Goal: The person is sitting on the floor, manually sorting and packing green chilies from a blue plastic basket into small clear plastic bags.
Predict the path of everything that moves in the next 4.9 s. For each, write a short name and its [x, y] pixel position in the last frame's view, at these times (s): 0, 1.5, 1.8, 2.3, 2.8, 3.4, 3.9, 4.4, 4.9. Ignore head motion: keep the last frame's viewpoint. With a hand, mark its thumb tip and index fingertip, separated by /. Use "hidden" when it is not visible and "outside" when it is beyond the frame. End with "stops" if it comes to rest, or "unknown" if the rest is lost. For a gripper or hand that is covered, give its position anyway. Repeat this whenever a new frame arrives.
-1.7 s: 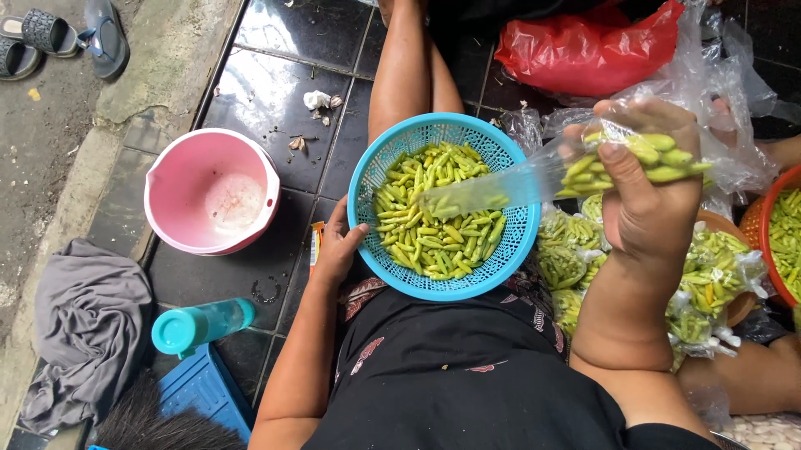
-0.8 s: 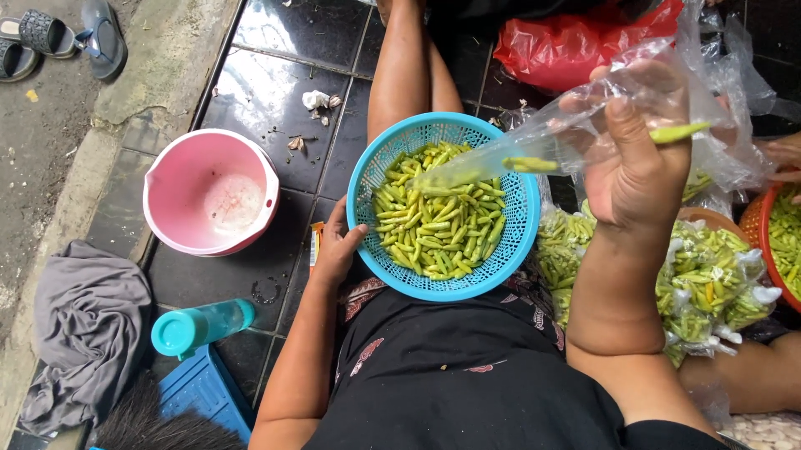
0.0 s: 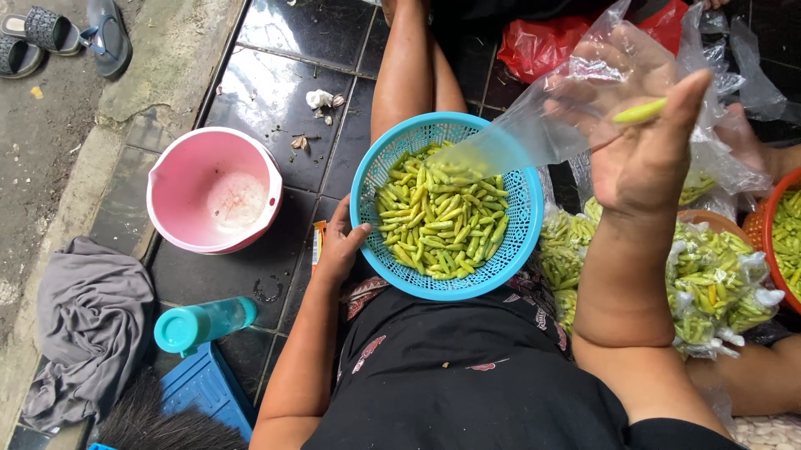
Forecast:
clear plastic chili bag: [582, 106] [655, 105] [672, 112] [662, 129] [667, 134] stops
clear plastic chili bag: [559, 265] [559, 265] [559, 265] [559, 265] [559, 265] [576, 258] [474, 275] [473, 275] [489, 293]
left hand: [366, 231]/[363, 194] [367, 229]/[366, 191] [361, 222]/[362, 189] [337, 227]/[347, 208] [331, 219]/[344, 201] [332, 212]/[326, 188] [463, 292]/[458, 238] [462, 303]/[442, 260] [453, 315]/[440, 272]
right hand: [710, 88]/[623, 29] outside outside/[776, 116] [663, 156]/[667, 144] [573, 235]/[567, 230] [582, 278]/[594, 259] [499, 303]/[492, 261] [570, 243]/[577, 241] [735, 229]/[754, 223]

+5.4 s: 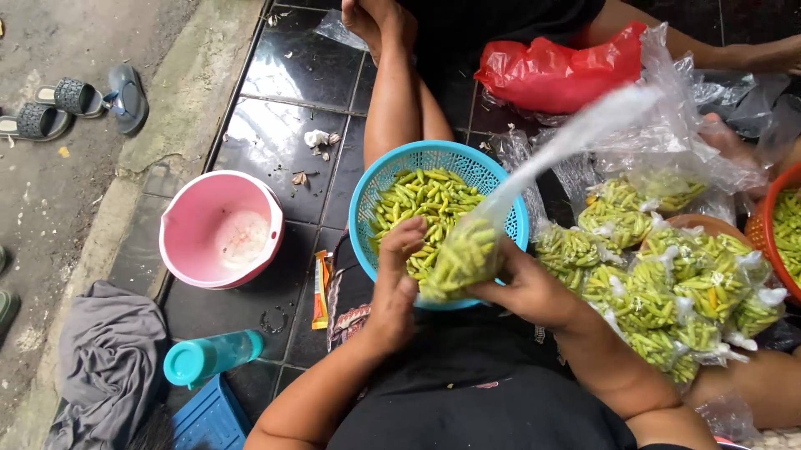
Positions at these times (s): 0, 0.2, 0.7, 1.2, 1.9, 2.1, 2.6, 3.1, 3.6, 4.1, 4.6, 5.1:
clear plastic chili bag: [469, 247] [458, 272] [499, 222] [526, 199] [508, 195] [512, 195] [578, 149] [600, 146] [622, 164] [578, 140] [539, 116] [529, 119]
left hand: [407, 283]/[421, 234] [448, 264]/[449, 251] [387, 234]/[387, 222] [398, 241]/[407, 229] [391, 255]/[398, 260] [401, 260]/[399, 259] [367, 245]/[335, 211] [365, 261]/[357, 216] stops
right hand: [469, 290]/[467, 236] [481, 309]/[468, 233] [578, 229]/[549, 183] [610, 168]/[569, 163] [592, 165]/[558, 147] [560, 186]/[555, 157] [568, 169]/[666, 105] [597, 161]/[683, 116] [613, 184]/[670, 149] [575, 145]/[668, 97] [525, 119]/[606, 60] [513, 126]/[581, 57]

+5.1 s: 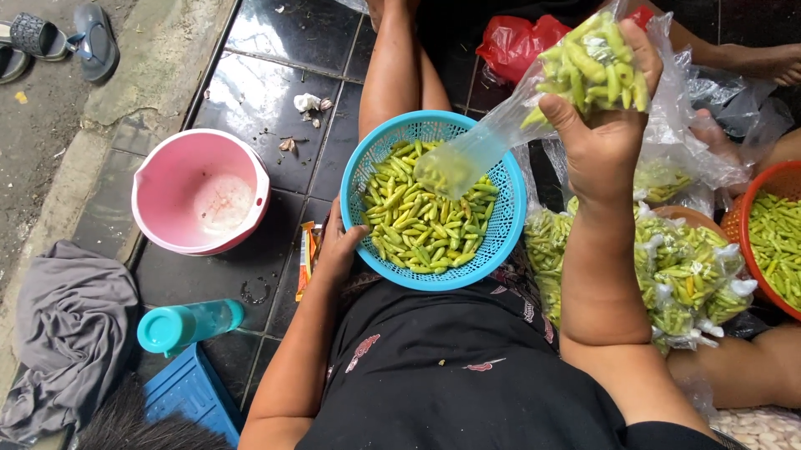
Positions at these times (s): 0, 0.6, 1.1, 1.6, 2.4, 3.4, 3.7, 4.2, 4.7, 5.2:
clear plastic chili bag: [563, 94] [571, 107] [596, 143] [608, 148] [599, 107] [554, 104] [540, 126] [530, 142] [539, 158] [604, 167]
right hand: [539, 101]/[628, 29] [552, 120]/[644, 42] [582, 156]/[672, 86] [604, 160]/[686, 97] [597, 104]/[682, 54] [546, 108]/[624, 42] [548, 138]/[613, 65] [526, 154]/[579, 90] [535, 174]/[587, 110] [609, 160]/[688, 110]

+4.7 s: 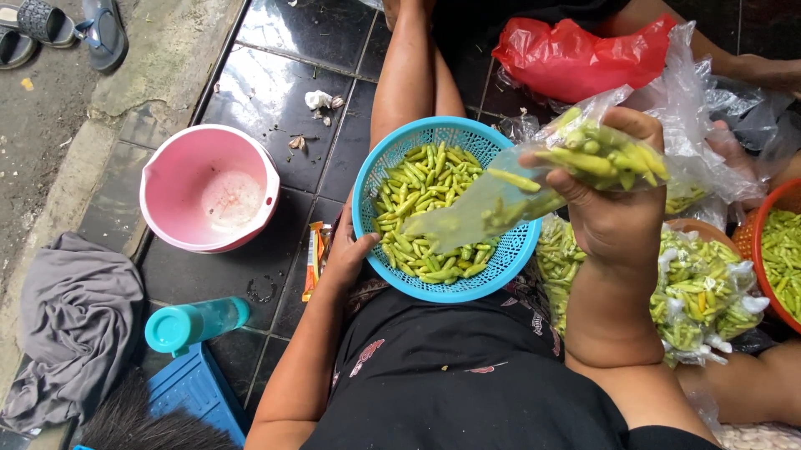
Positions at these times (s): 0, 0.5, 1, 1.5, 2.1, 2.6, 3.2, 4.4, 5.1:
clear plastic chili bag: [557, 169] [623, 180] [667, 175] [670, 187] [624, 165] [573, 133] [583, 103] [611, 132] [650, 130]
right hand: [553, 185]/[608, 122] [628, 173]/[713, 126] [691, 174]/[781, 126] [682, 189]/[765, 148] [633, 158]/[705, 113] [585, 113]/[645, 68] [587, 87]/[650, 48] [603, 130]/[677, 76] [676, 151]/[758, 70]

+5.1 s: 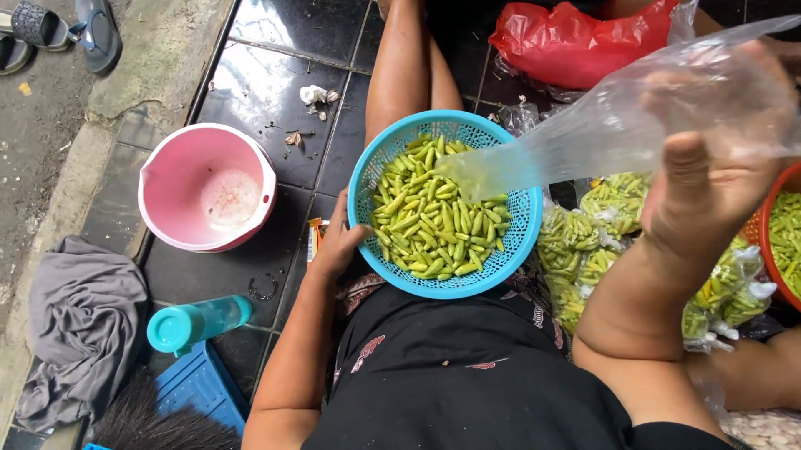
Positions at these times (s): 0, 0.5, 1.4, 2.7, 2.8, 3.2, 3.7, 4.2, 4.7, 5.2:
blue plastic basket of chilies: [444, 204] [441, 205] [420, 210] [451, 210] stops
clear plastic chili bag: [645, 119] [670, 123] [727, 98] [707, 82] stops
clear plastic chili bag: hidden hidden hidden [578, 254] [516, 276] [464, 275] [489, 277] [512, 302] [453, 230] [471, 241]
left hand: [364, 234]/[364, 183] [361, 236]/[362, 191] [351, 227]/[353, 199] [444, 257]/[432, 204] [492, 326]/[486, 231] [481, 305]/[478, 235] [491, 315]/[489, 252] [482, 343]/[494, 295] [442, 249]/[442, 222] [449, 247]/[445, 208]
right hand: [671, 140]/[755, 54] outside outside [602, 243]/[609, 226] [539, 257]/[548, 220] [475, 264]/[468, 256] [593, 197]/[581, 216] [781, 188]/[791, 194] [463, 282]/[470, 208] [509, 248]/[505, 217]

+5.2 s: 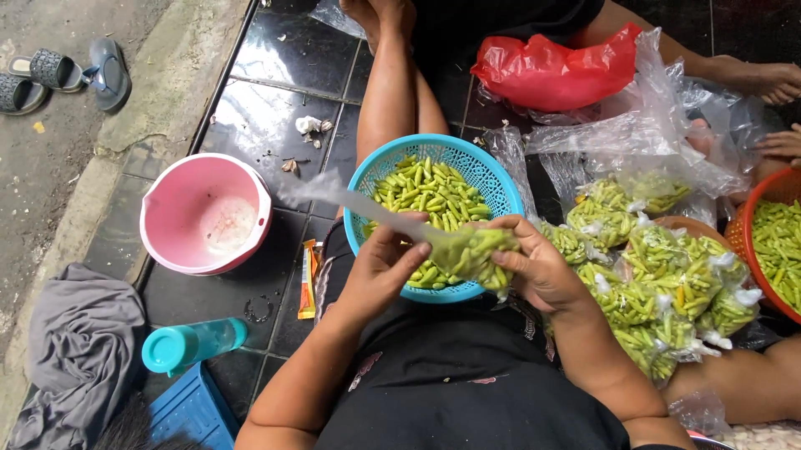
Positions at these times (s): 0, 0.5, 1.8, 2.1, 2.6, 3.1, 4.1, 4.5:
clear plastic chili bag: [457, 247] [454, 236] [584, 157] [679, 166] [680, 195] [640, 172] [628, 159] [630, 158]
left hand: [436, 253]/[431, 217] [375, 208]/[379, 208] [361, 209]/[364, 205] [386, 202]/[385, 190] [387, 178]/[380, 161] [345, 217]/[359, 190] stops
right hand: [494, 254]/[490, 226] [501, 259]/[507, 194] [610, 161]/[633, 107] [754, 179]/[763, 128] [746, 208]/[763, 167] [628, 185]/[692, 138] [621, 163]/[670, 121] [624, 161]/[675, 118]

